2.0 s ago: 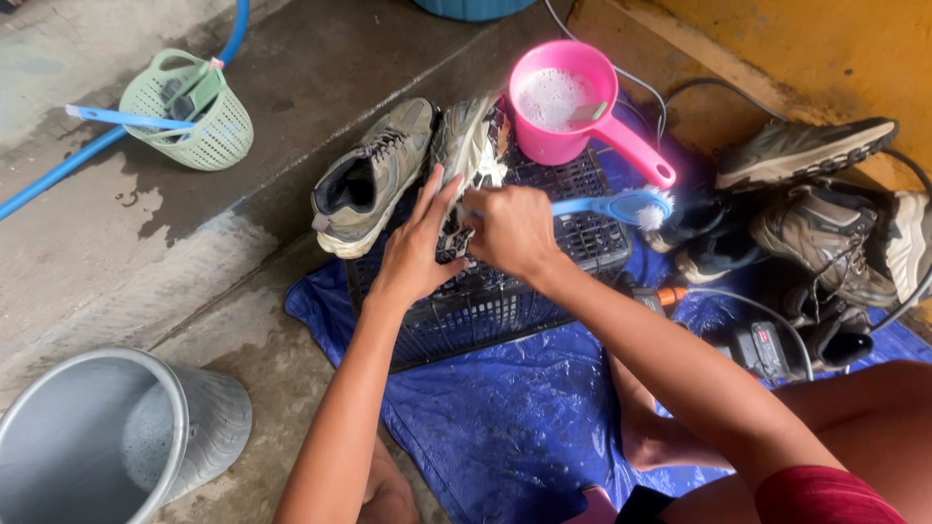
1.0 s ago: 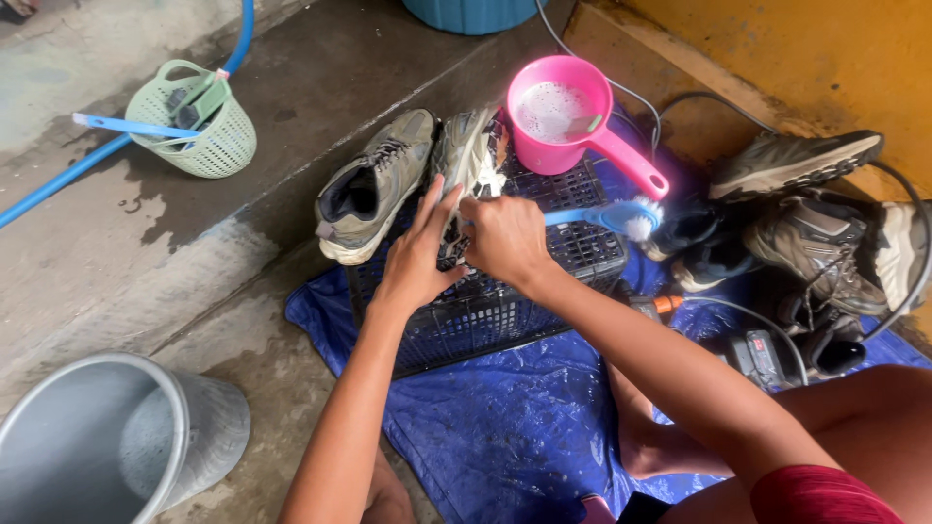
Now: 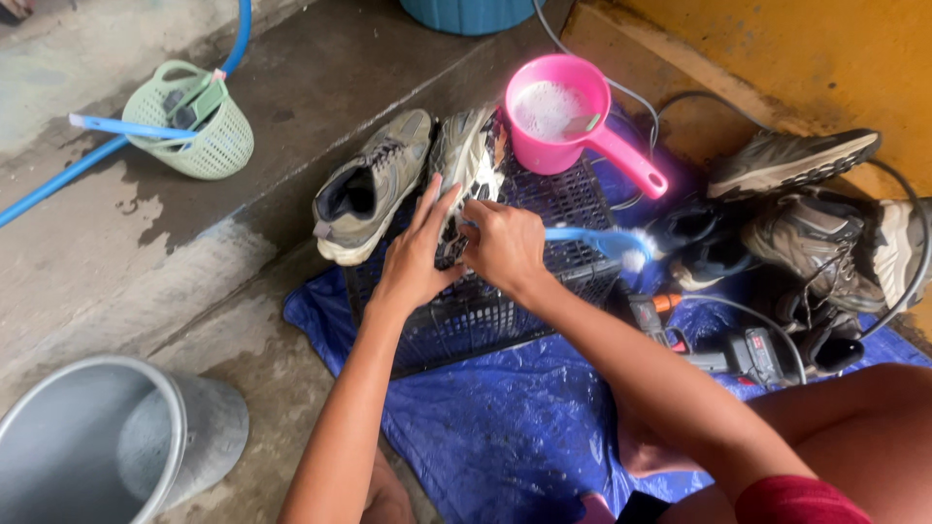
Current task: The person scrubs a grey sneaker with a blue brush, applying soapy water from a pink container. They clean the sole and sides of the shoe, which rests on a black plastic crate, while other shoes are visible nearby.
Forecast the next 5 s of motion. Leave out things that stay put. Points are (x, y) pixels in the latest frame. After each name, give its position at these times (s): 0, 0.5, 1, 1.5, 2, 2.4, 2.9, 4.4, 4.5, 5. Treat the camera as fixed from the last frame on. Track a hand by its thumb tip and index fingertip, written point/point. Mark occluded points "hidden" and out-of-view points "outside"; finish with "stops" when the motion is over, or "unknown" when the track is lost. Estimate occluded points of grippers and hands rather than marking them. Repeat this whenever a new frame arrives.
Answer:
blue scrub brush: (559, 233) (562, 224) (558, 236) (560, 222) (563, 224) (553, 230) (555, 233) (547, 254) (550, 252) (548, 266)
right hand: (465, 233)/(472, 223) (469, 230)/(470, 221) (469, 243)/(470, 234) (471, 231)/(468, 220) (471, 242)/(473, 230) (452, 243)/(459, 231) (460, 241)/(458, 229) (462, 273)/(458, 260) (459, 266)/(457, 251) (462, 261)/(466, 250)

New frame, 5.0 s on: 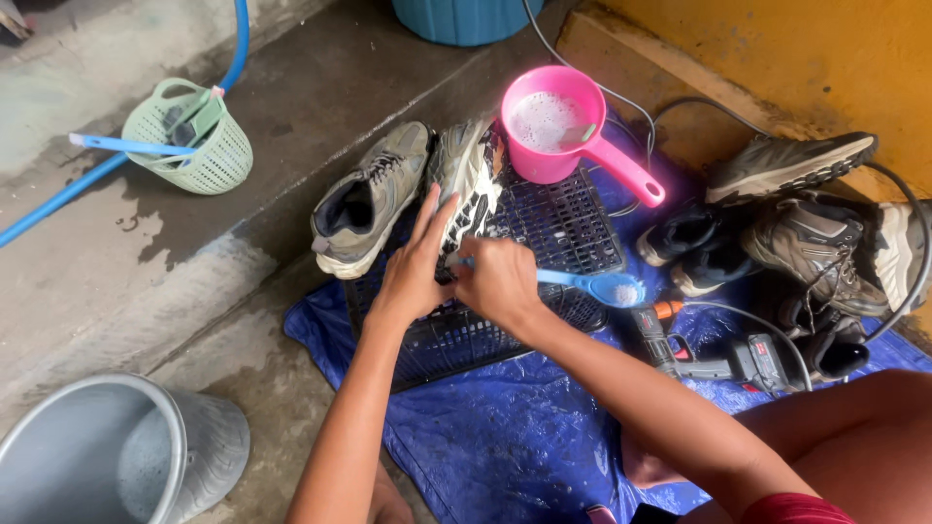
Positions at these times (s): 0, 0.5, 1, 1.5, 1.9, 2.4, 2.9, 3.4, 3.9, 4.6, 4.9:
blue scrub brush: (549, 277) (553, 266) (554, 279) (551, 278) (562, 253) (570, 255) (551, 285) (539, 298) (565, 267) (565, 249) (562, 252)
left hand: (452, 289)/(458, 198) (455, 286)/(458, 194) (458, 284)/(460, 193) (454, 286)/(459, 195) (459, 287)/(457, 195) (458, 251)/(442, 192) (447, 260)/(439, 199) (448, 243)/(441, 213) (453, 244)/(446, 214) (459, 245)/(457, 195) (460, 244)/(458, 195)
right hand: (462, 271)/(466, 260) (466, 257)/(469, 251) (466, 262)/(471, 256) (458, 265)/(464, 258) (472, 245)/(475, 238) (499, 225)/(498, 219) (467, 272)/(471, 268) (459, 279)/(463, 273) (485, 254)/(493, 248) (493, 257)/(487, 256) (489, 267)/(488, 264)

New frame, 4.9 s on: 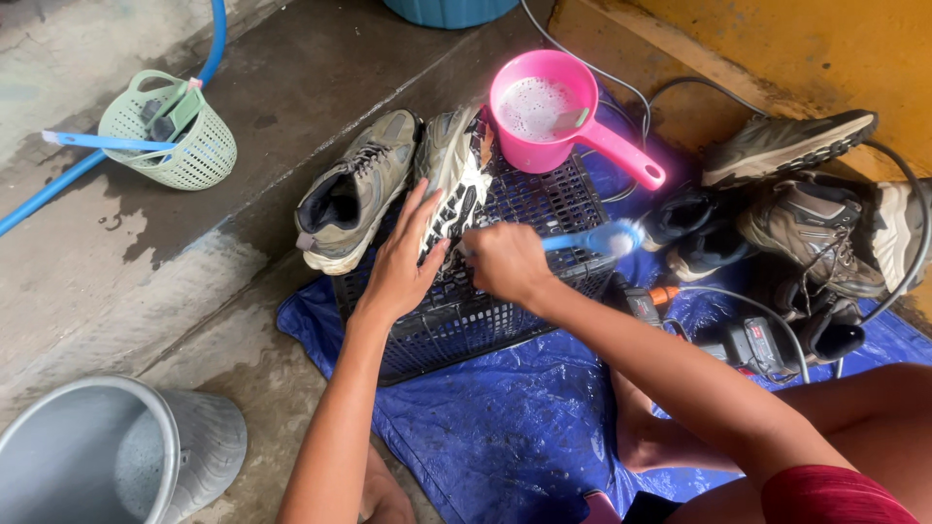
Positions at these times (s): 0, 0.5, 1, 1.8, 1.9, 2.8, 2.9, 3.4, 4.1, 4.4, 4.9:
grey sneaker: (453, 185) (446, 187) (438, 205) (395, 171) (397, 166) (421, 167) (420, 174) (427, 247) (409, 255) stops
blue scrub brush: (553, 243) (565, 242) (550, 253) (494, 197) (470, 161) (500, 119) (530, 101) (607, 119) (567, 203) (568, 182) (564, 175)
left hand: (447, 239)/(442, 189) (414, 224)/(421, 188) (393, 212)/(401, 193) (426, 187)/(313, 114) (423, 172)/(333, 117) (418, 150)/(353, 85) (419, 157)/(357, 99) (477, 185)/(446, 128) (475, 202)/(460, 155) (466, 217)/(461, 153) (462, 220)/(467, 156)
right hand: (479, 260)/(478, 258) (487, 217)/(499, 211) (477, 213)/(491, 194) (410, 179)/(448, 143) (410, 174)/(445, 128) (504, 137)/(501, 122) (521, 124)/(522, 87) (559, 123)/(559, 124) (495, 179)/(488, 163) (486, 183)/(482, 175) (497, 186)/(479, 189)

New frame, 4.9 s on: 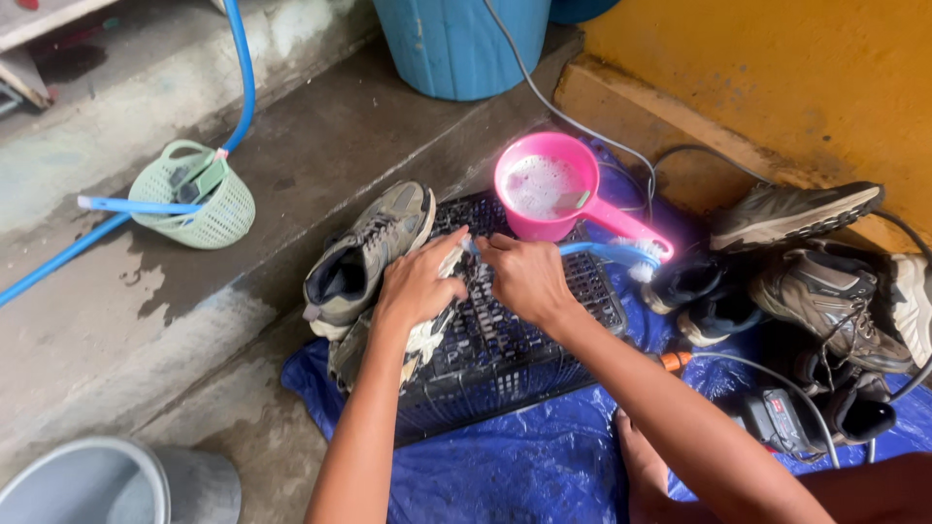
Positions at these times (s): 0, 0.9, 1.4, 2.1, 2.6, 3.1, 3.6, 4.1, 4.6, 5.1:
blue scrub brush: (565, 249) (567, 255) (571, 250) (566, 241) (573, 233) (574, 231) (589, 237) (598, 226) (598, 229) (593, 221)
left hand: (464, 292)/(470, 228) (464, 289)/(466, 232) (464, 290)/(470, 235) (464, 292)/(473, 235) (464, 295)/(473, 238) (464, 293)/(469, 240) (470, 301)/(486, 242) (477, 305)/(497, 250) (480, 303)/(497, 257) (482, 297)/(494, 260)
right hand: (499, 258)/(482, 259) (503, 274)/(489, 271) (501, 276)/(490, 268) (510, 285)/(500, 278) (504, 274)/(491, 262) (493, 262)/(491, 259) (508, 258)/(508, 254) (513, 263)/(519, 260) stops

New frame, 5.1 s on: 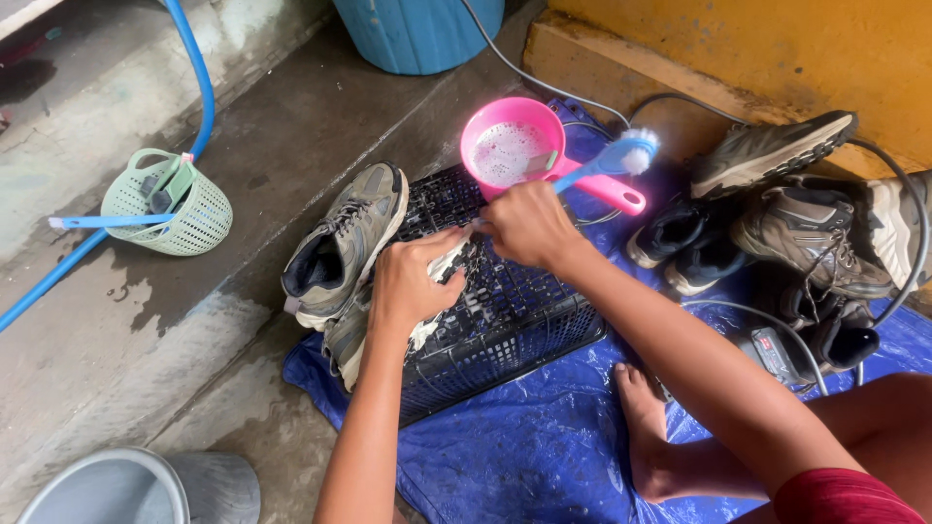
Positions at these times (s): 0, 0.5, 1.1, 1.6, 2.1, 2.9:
blue scrub brush: (564, 183) (551, 160) (536, 158) (540, 156) (551, 170) (544, 165)
left hand: (460, 272)/(468, 233) (459, 268)/(465, 233) (463, 268)/(460, 240) (460, 267)/(452, 245) stops
right hand: (488, 232)/(497, 230) (496, 228)/(495, 224) (471, 228)/(479, 227) (475, 228)/(488, 229) (473, 231)/(490, 233) (469, 234)/(483, 234)

